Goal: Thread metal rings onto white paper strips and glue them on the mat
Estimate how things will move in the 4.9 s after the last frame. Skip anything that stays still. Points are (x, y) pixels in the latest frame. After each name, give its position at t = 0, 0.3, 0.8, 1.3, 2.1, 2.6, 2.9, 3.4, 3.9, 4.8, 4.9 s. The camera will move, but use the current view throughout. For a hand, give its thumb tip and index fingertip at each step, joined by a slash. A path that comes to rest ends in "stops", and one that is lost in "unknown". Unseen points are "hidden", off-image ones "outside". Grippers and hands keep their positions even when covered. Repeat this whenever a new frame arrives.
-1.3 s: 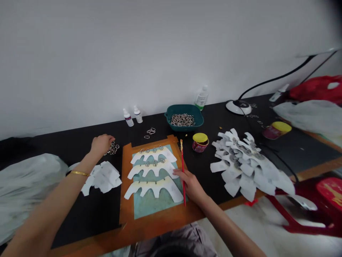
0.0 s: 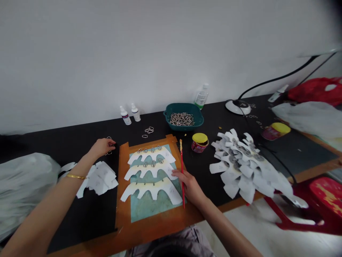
metal ring: hidden (107, 141) (139, 158) (138, 165) stops
metal ring: (144, 136) (144, 136) (144, 136) (144, 136) (144, 136) (144, 136) (146, 135) (163, 178) stops
left hand: (114, 147)/(115, 145) (110, 141)/(109, 139) (138, 160)/(139, 160) (140, 163)/(142, 163) (137, 167)/(139, 164) (139, 149)/(140, 148) (147, 135)/(145, 135) (167, 176)/(165, 179) (166, 176)/(166, 178) unknown

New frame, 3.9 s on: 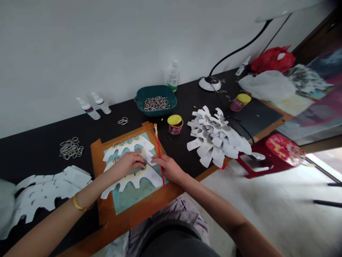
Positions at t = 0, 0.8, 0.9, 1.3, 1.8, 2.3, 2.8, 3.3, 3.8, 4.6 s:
metal ring: hidden hidden hidden hidden (124, 120) (137, 150) (133, 174) stops

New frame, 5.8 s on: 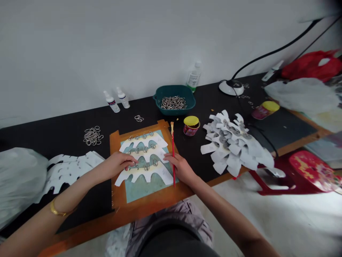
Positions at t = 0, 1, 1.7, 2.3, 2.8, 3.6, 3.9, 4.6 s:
left hand: (136, 162)/(137, 165) (137, 165)/(135, 167) (138, 167)/(139, 168) (139, 169)/(140, 169) (138, 170)/(140, 169) (101, 128)/(99, 129) (99, 126)/(98, 129) (131, 168)/(131, 170)

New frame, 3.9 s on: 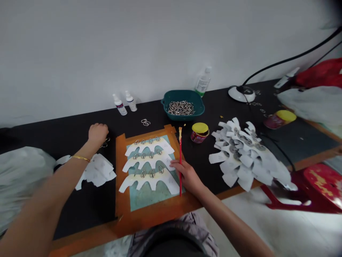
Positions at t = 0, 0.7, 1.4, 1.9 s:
left hand: (107, 128)/(105, 131) (137, 174)/(136, 176) (138, 171)/(138, 171) (135, 176)/(137, 173)

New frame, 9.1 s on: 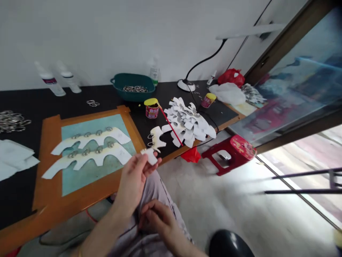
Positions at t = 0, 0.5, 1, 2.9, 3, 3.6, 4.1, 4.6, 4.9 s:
white scalloped paper strip with rings: (156, 140) (155, 160) (154, 167) (149, 159) stops
left hand: (150, 154)/(149, 158) (154, 190)/(153, 191) unknown
right hand: (147, 209)/(142, 214) (158, 182)/(158, 180) (162, 185)/(161, 186) (156, 184)/(154, 186) (156, 183)/(153, 184) (156, 183)/(156, 184) (153, 183)/(151, 185) (156, 179)/(155, 182) (154, 183)/(151, 181)

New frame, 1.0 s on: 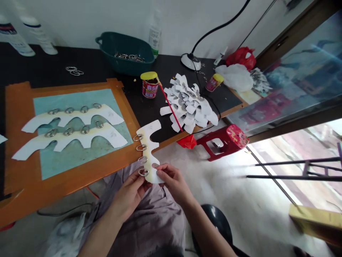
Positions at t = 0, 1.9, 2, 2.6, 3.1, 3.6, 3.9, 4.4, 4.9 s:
white scalloped paper strip with rings: (149, 151) (144, 143) (145, 143) (143, 141) (144, 141) (144, 142) (144, 142) (145, 145) (144, 146)
right hand: (157, 171)/(155, 171) (151, 170)/(148, 171) (151, 168)/(147, 169) (151, 168)/(150, 169) (148, 168)/(145, 170) (150, 165)/(150, 167) (148, 169)/(146, 166) (148, 166)/(146, 169) (148, 168)/(151, 169)

